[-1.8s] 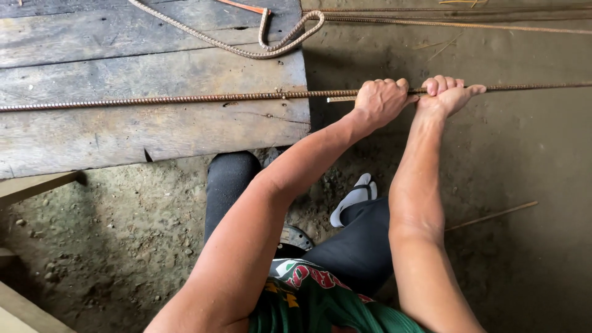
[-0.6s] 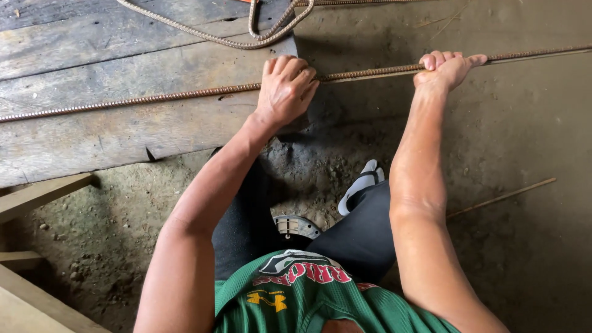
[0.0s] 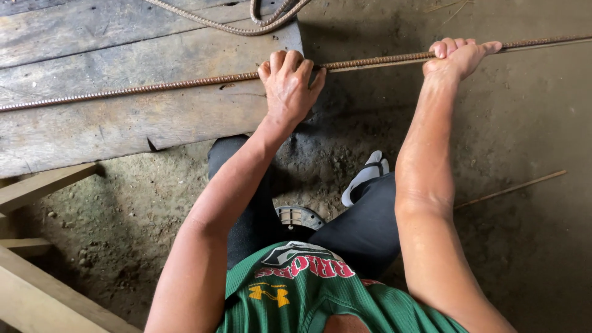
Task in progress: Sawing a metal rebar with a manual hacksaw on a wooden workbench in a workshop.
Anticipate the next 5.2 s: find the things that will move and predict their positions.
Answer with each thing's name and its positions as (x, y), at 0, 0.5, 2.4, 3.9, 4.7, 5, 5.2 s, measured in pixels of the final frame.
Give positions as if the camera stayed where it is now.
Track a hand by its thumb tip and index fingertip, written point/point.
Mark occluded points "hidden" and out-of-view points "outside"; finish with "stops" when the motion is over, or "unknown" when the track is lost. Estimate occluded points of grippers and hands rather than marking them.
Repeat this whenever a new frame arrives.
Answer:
long ribbed steel rebar: (314, 68) (318, 66) (313, 66) (318, 66) (268, 71) (245, 73) (246, 71)
thin measuring stick: (462, 56) (459, 53) (447, 55) (464, 53) (410, 138) (363, 158) (326, 140)
right hand: (504, 45)/(466, 57) (506, 43)/(468, 55) (494, 32)/(468, 43) (505, 42)/(468, 48) (401, 129)/(399, 122) (330, 149)/(333, 151) (288, 143)/(303, 140)

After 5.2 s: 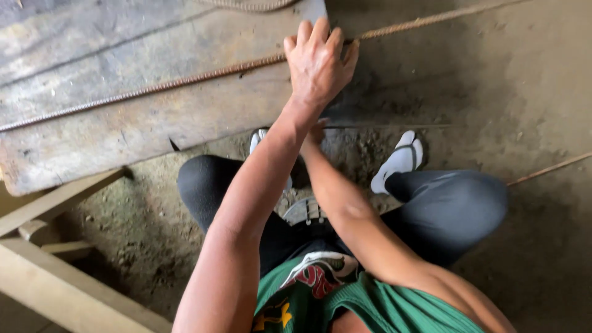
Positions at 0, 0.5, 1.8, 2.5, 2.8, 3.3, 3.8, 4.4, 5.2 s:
thin measuring stick: (356, 127) (321, 127) stops
hacksaw with bent rebar frame: (250, 5) (250, 5) (453, 8) (376, 93) (371, 95) (378, 99) (377, 96) (371, 101) (370, 31)
right hand: (317, 133)/(332, 128) (366, 43)/(361, 66) (424, 105)/(426, 89) (385, 177)/(381, 193) (383, 182)/(381, 194) (387, 193)/(387, 203) (389, 199)/(390, 210) (378, 203)/(372, 206) (370, 119)/(366, 138)

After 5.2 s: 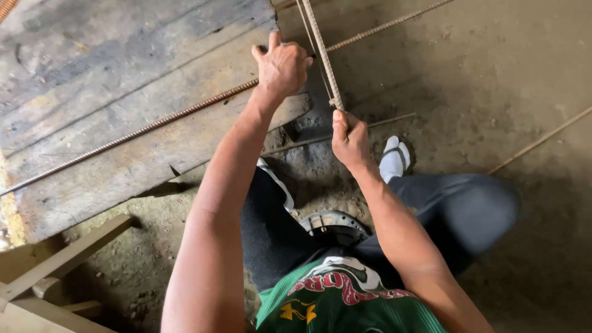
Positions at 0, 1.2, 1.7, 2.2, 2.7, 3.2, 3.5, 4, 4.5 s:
long ribbed steel rebar: (253, 83) (209, 95) (212, 94) (214, 99) stops
hacksaw with bent rebar frame: (319, 46) outside (341, 69) (320, 19) stops
left hand: (312, 61)/(298, 69) (245, 42)/(234, 36) (250, 45)/(237, 35) (251, 46)/(241, 43) stops
right hand: (338, 118)/(340, 135) (336, 74)/(343, 50) (373, 147)/(369, 136) (347, 85)/(351, 89) (345, 79)/(337, 112) (347, 82)/(338, 93) (346, 82)/(341, 101) (353, 74)/(342, 106) (349, 76)/(335, 101)

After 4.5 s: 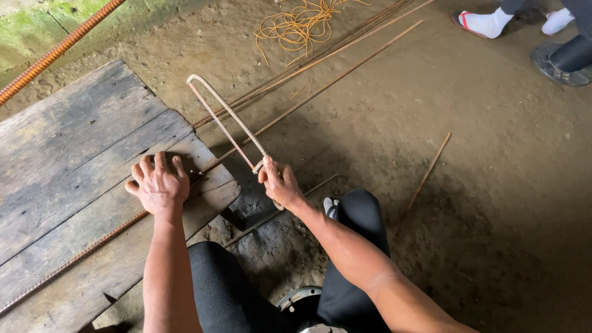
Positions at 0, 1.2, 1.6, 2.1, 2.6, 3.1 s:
hacksaw with bent rebar frame: (228, 124) (278, 173) (231, 119) (289, 158) (274, 139) (285, 130)
right hand: (265, 160)/(261, 182) (322, 227)/(322, 216) (273, 174)/(264, 170) (338, 199)/(337, 206) (335, 192)/(317, 187) (335, 187)/(332, 199)

